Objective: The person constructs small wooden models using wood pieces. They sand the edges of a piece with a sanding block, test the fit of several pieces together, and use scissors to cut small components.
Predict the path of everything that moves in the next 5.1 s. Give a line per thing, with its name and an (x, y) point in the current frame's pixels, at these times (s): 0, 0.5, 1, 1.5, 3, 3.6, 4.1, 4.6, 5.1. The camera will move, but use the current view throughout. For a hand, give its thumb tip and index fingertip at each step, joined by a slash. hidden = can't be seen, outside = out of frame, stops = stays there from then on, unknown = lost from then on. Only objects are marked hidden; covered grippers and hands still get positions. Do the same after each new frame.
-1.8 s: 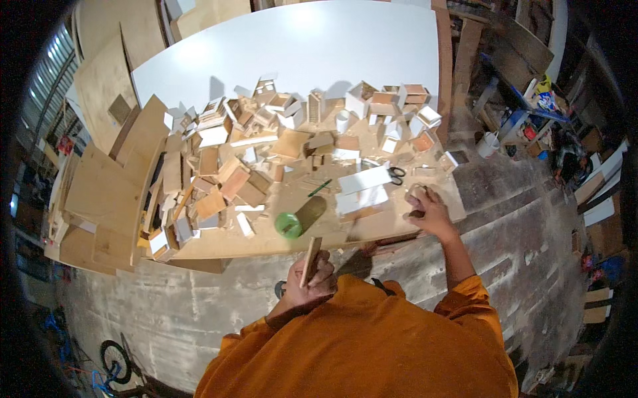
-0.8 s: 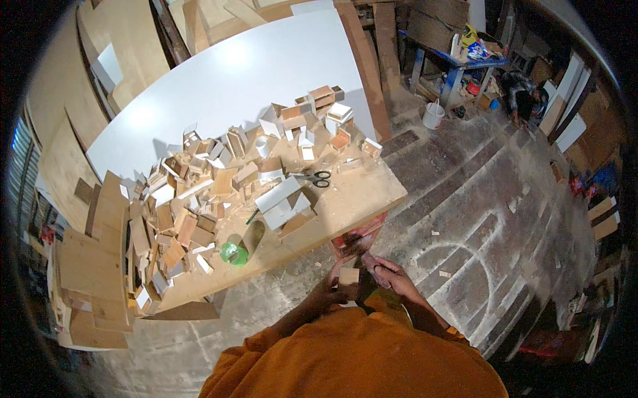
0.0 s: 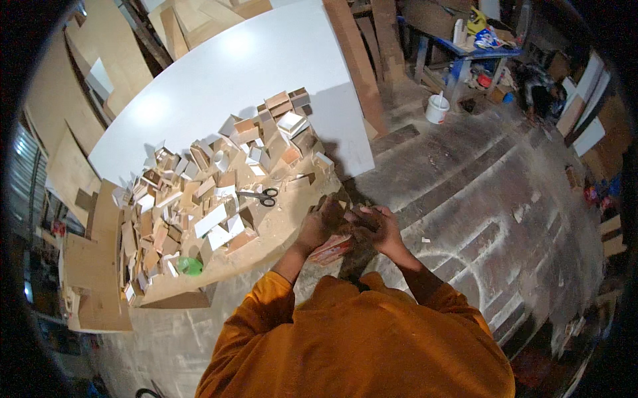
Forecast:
wooden sanding block with dark red sandpaper: (361, 221) (351, 219) (350, 209) (345, 214) (344, 218) (348, 203) stops
left hand: (346, 228)/(342, 200) (325, 234)/(328, 202) (320, 229)/(327, 201) (323, 226)/(329, 204) (328, 228)/(331, 202) (329, 232)/(331, 200) stops
right hand: (356, 230)/(363, 210) (347, 235)/(346, 211) (342, 227)/(339, 201) (344, 227)/(340, 207) (345, 235)/(341, 217) (344, 215)/(339, 199) (345, 219)/(344, 204) stops

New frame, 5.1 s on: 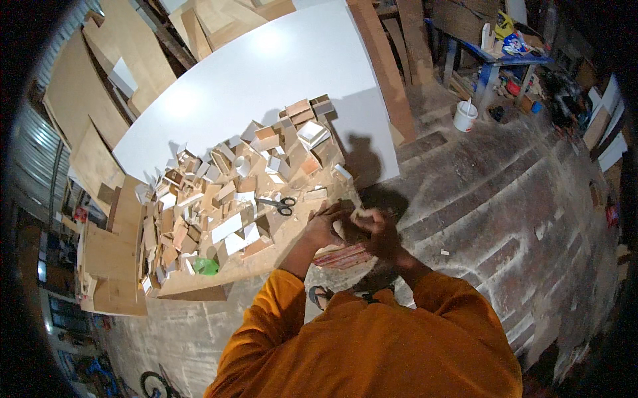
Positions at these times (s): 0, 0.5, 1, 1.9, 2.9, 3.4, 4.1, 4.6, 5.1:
small flat plywood piece: (347, 227) (343, 225) (344, 221) (342, 225) (337, 238) (338, 228) (334, 234) (335, 223) (338, 228)
wooden sanding block with dark red sandpaper: (361, 223) (357, 233) (358, 237) (366, 212) (341, 248) (342, 229) (336, 227) (338, 205) (368, 220)
left hand: (341, 247)/(348, 211) (339, 248)/(344, 210) (338, 249)/(342, 211) (338, 250)/(340, 208) (343, 237)/(347, 219) (344, 234)/(349, 217) (342, 238)/(345, 224) (345, 233)/(347, 219) (325, 219)/(334, 213)
right hand: (355, 236)/(353, 219) (353, 248)/(348, 231) (354, 246)/(349, 232) (361, 221)/(360, 206) (336, 259)/(327, 244) (338, 238)/(333, 221) (334, 239)/(327, 223) (338, 212)/(336, 199) (369, 225)/(367, 207)

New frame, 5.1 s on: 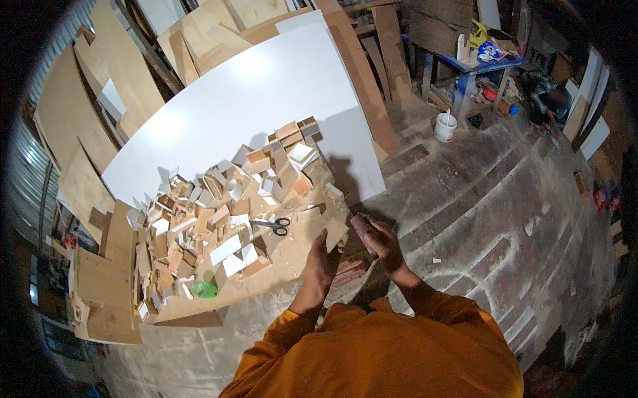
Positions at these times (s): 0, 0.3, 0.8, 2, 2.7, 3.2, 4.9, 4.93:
small flat plywood piece: (336, 242) (347, 247) (325, 251) (335, 276) (323, 284) (311, 307) (294, 353) (293, 352)
wooden sanding block with dark red sandpaper: (365, 232) (361, 232) (345, 264) (344, 253) (326, 261) (315, 315) (292, 341) (292, 339)
left hand: (323, 234)/(331, 228) (349, 250)/(345, 237) (341, 259)/(339, 250) (325, 248)/(343, 248) (321, 255)/(333, 252) (302, 280)/(320, 280) (272, 341)/(275, 340) (272, 340)/(275, 338)
right hand: (366, 236)/(362, 219) (359, 245)/(357, 218) (340, 281)/(333, 259) (343, 271)/(334, 251) (326, 277)/(316, 254) (316, 322)/(303, 309) (303, 357)/(287, 348) (305, 358)/(288, 349)

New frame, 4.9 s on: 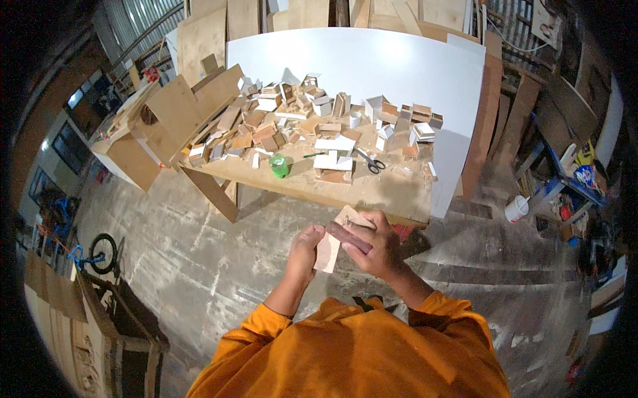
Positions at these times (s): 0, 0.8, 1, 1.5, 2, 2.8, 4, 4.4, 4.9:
small flat plywood piece: (327, 254) (331, 236) (330, 253) (324, 241) (334, 228) (350, 235) (362, 223) (359, 215) (371, 177)
wooden sanding block with dark red sandpaper: (350, 232) (361, 217) (346, 226) (331, 262) (360, 230) (370, 218) (409, 203) stops
left hand: (319, 231)/(323, 232) (328, 224)/(338, 226) (332, 231)/(345, 229) (322, 228)/(335, 229) (321, 219)/(331, 213) (349, 249)/(353, 239) (354, 225)/(358, 222) (353, 215)/(352, 212) (339, 199)/(338, 195)
right hand: (343, 257)/(340, 238) (362, 227)/(360, 202) (344, 244)/(341, 222) (332, 265)/(325, 244) (357, 245)/(358, 222) (362, 235)/(365, 211) (378, 219)/(373, 212) (370, 211)/(368, 196) (375, 178)/(374, 174)

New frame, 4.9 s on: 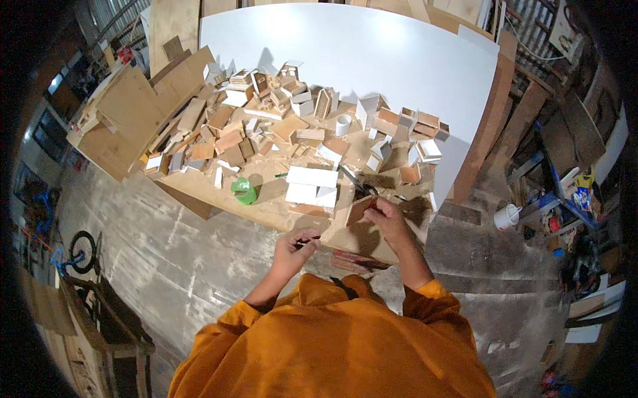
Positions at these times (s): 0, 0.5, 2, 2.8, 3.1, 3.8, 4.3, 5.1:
small flat plywood piece: (360, 211) (346, 194) (336, 193) stops
left hand: (318, 242)/(318, 234) (320, 242)/(320, 236) (319, 249)/(319, 246) (321, 252)/(322, 250) (322, 252)/(321, 249) (324, 253)/(324, 251) (328, 256)/(327, 253) (334, 262)/(332, 261)
right hand: (365, 213)/(364, 207) (354, 190)/(349, 186) (342, 190)/(337, 189) (338, 188)/(334, 186) (338, 189)/(334, 187) (337, 187)/(334, 187) (338, 189)/(334, 189) (338, 185)/(337, 184)

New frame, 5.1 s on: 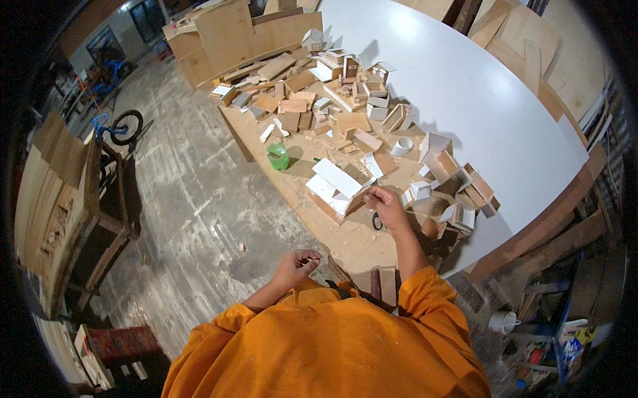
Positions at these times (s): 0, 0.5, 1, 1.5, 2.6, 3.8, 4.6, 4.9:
small flat plywood piece: (358, 199) (358, 200) (344, 239) (308, 198) (316, 178) stops
left hand: (317, 261)/(318, 259) (317, 259)/(319, 257) (331, 251)/(334, 243) (300, 210)/(302, 211) (308, 185)/(307, 181) (311, 184)/(309, 177) stops
right hand: (363, 198)/(363, 196) (364, 199)/(363, 196) (352, 236)/(351, 229) (349, 235)/(349, 225) (370, 223)/(376, 210) (336, 192)/(348, 171) stops

